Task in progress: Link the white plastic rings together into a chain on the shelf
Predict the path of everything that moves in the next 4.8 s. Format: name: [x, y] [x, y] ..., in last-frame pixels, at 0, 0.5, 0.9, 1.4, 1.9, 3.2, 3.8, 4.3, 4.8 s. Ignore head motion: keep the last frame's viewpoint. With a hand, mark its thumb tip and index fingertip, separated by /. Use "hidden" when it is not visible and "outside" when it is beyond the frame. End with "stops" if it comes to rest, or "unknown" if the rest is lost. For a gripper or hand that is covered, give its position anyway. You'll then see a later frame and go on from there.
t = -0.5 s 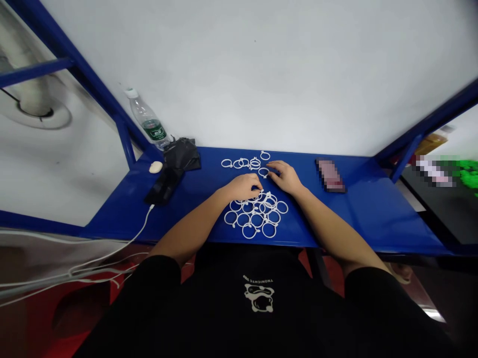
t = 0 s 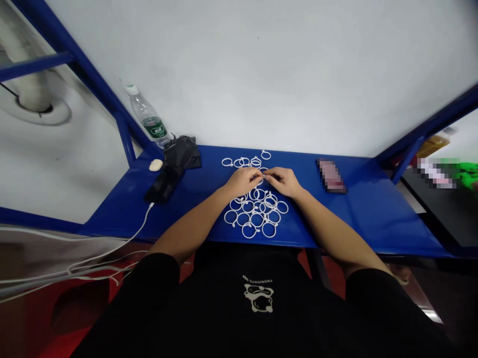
white plastic ring: [258, 181] [265, 179] [247, 160] [226, 167] stops
white plastic ring: hidden hidden [261, 195] [265, 191] [263, 182] [264, 184] [262, 185] [274, 170] [265, 170]
left hand: [261, 178]/[262, 180] [265, 181]/[266, 181] [249, 162]/[251, 163] [262, 186]/[262, 186] [259, 180]/[258, 182] [262, 183]/[258, 186] [263, 185]/[259, 188] [260, 192]/[259, 189] [255, 186]/[258, 189]
right hand: [266, 177]/[262, 175] [269, 179]/[265, 181] [268, 179]/[263, 175] [268, 187]/[267, 188] [264, 181]/[262, 181] [267, 182]/[264, 182] [267, 184]/[264, 184] [276, 169]/[271, 162] [270, 171]/[268, 163]

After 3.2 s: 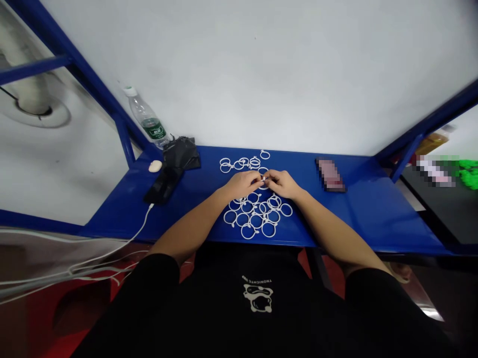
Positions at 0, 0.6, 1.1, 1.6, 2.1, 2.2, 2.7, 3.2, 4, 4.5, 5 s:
white plastic ring: [263, 183] [262, 184] [273, 169] [264, 169] hidden hidden hidden hidden hidden hidden hidden
white plastic ring: hidden hidden [254, 198] [256, 190] [262, 179] [262, 179] [260, 180] [261, 177] [256, 168] [234, 153] [234, 153]
white plastic ring: hidden hidden hidden hidden hidden hidden hidden hidden [241, 196] [240, 193] [256, 182]
left hand: [261, 182]/[257, 185] [262, 184]/[258, 187] [259, 191]/[259, 189] [255, 186]/[257, 188] [260, 179]/[260, 179] [260, 179]/[260, 178] [259, 178]/[260, 177] [260, 175]/[260, 176] [253, 171]/[253, 171] [243, 188]/[245, 186] [254, 179]/[255, 180]
right hand: [266, 181]/[264, 181] [267, 184]/[263, 184] [275, 168]/[270, 162] [269, 170]/[267, 162] [267, 180]/[260, 177] [268, 179]/[260, 176] [267, 178]/[259, 176] [265, 177]/[261, 180] [268, 175]/[260, 167] [268, 174]/[262, 170] [261, 180]/[258, 177]

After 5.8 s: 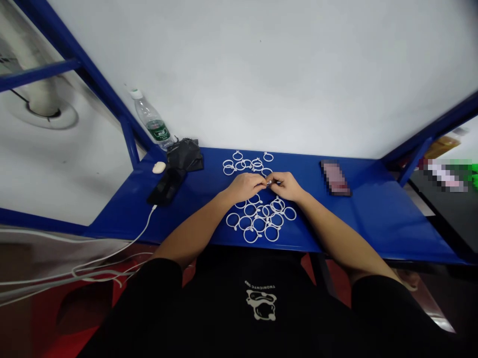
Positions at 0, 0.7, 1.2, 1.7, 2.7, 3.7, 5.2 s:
white plastic ring: [267, 184] [249, 171] [246, 172] [246, 172] [246, 172] hidden hidden
white plastic ring: [253, 198] [253, 198] [253, 198] [263, 184] [275, 173] hidden [277, 178]
white plastic ring: [240, 202] [240, 202] [240, 202] [240, 202] [249, 195] [274, 166] [269, 165]
left hand: [264, 186]/[265, 187] [251, 172]/[252, 172] [255, 195]/[257, 192] [260, 179]/[259, 180] [250, 192]/[247, 191] [256, 182]/[261, 182] [262, 184]/[264, 181]
right hand: [271, 185]/[266, 186] [272, 176]/[267, 170] [273, 176]/[266, 174] [266, 182]/[263, 180] [277, 174]/[269, 173] [274, 172]/[270, 167] [273, 194]/[277, 197]

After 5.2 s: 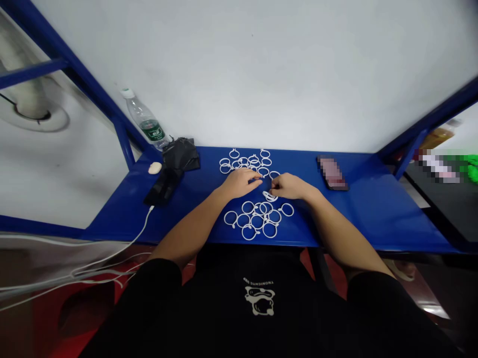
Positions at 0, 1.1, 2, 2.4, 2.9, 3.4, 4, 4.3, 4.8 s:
white plastic ring: [270, 196] [260, 187] [262, 178] [264, 179] [265, 180] [264, 171] hidden hidden hidden
white plastic ring: [248, 207] [248, 207] [248, 207] [248, 207] [248, 207] [248, 205] [258, 180] [260, 181] [263, 180]
left hand: [260, 181]/[261, 178] [263, 185]/[259, 191] [260, 176]/[265, 175] [261, 181]/[264, 182] [263, 182]/[267, 180] [247, 200]/[252, 199] [255, 176]/[260, 175] [258, 177]/[258, 179] [262, 182]/[262, 183]
right hand: [270, 191]/[275, 194] [269, 182]/[266, 187] [266, 177]/[262, 179] [267, 181]/[265, 182] [271, 179]/[266, 181] [274, 170]/[266, 166] [264, 180]/[260, 179] [265, 179]/[263, 180] [270, 179]/[264, 181]

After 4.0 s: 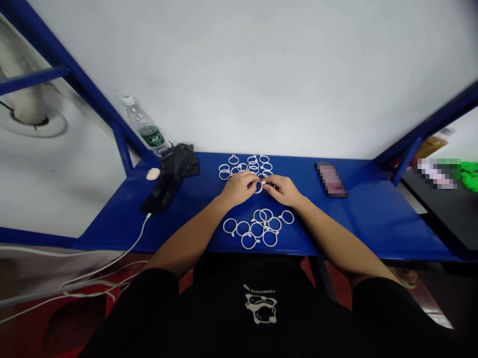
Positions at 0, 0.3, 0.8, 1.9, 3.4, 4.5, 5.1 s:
white plastic ring: [266, 215] [266, 215] [266, 215] [266, 186] [267, 174] hidden hidden
white plastic ring: [264, 226] [264, 226] [264, 226] [264, 226] [260, 187] [252, 171] hidden
white plastic ring: [260, 215] [260, 215] [260, 215] [260, 215] [260, 215] [263, 185] [264, 187]
left hand: [254, 182]/[259, 181] [258, 183]/[258, 185] [262, 189]/[262, 189] [263, 184]/[265, 184] [254, 183]/[264, 186] [251, 178]/[255, 171] [261, 186]/[258, 189]
right hand: [263, 186]/[260, 185] [265, 185]/[263, 187] [270, 185]/[263, 187] [267, 181]/[270, 185] [261, 190]/[264, 191] [258, 192]/[256, 182] [270, 186]/[257, 185]

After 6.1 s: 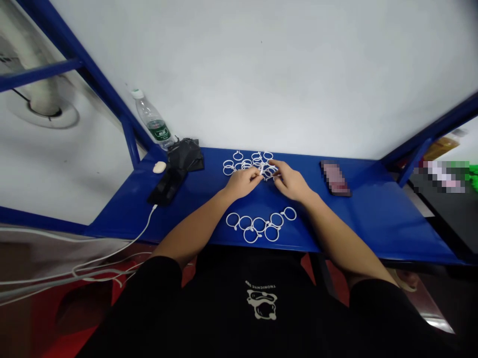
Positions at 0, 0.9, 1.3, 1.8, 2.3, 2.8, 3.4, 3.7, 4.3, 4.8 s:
white plastic ring: [290, 213] [277, 196] [269, 182] [263, 183] [263, 185] [272, 172] [266, 172] hidden hidden hidden
white plastic ring: [277, 219] [277, 219] [277, 219] [277, 219] [277, 219] [277, 219] [268, 198] [261, 180] [267, 179] [266, 182]
left hand: [260, 176]/[260, 177] [265, 185]/[269, 183] [264, 181]/[267, 180] [260, 181]/[264, 181] [259, 181]/[264, 183] [268, 192]/[271, 187] [265, 193]/[267, 194] [259, 178]/[261, 175] [261, 173]/[264, 172] [265, 179]/[269, 176]
right hand: [277, 179]/[267, 165] [279, 194]/[277, 194] [271, 180]/[270, 180] [267, 184]/[267, 183] [265, 186]/[266, 187] [273, 175]/[272, 169] [271, 177]/[269, 171] [272, 182]/[266, 171] [266, 182]/[264, 180] [267, 181]/[268, 181]

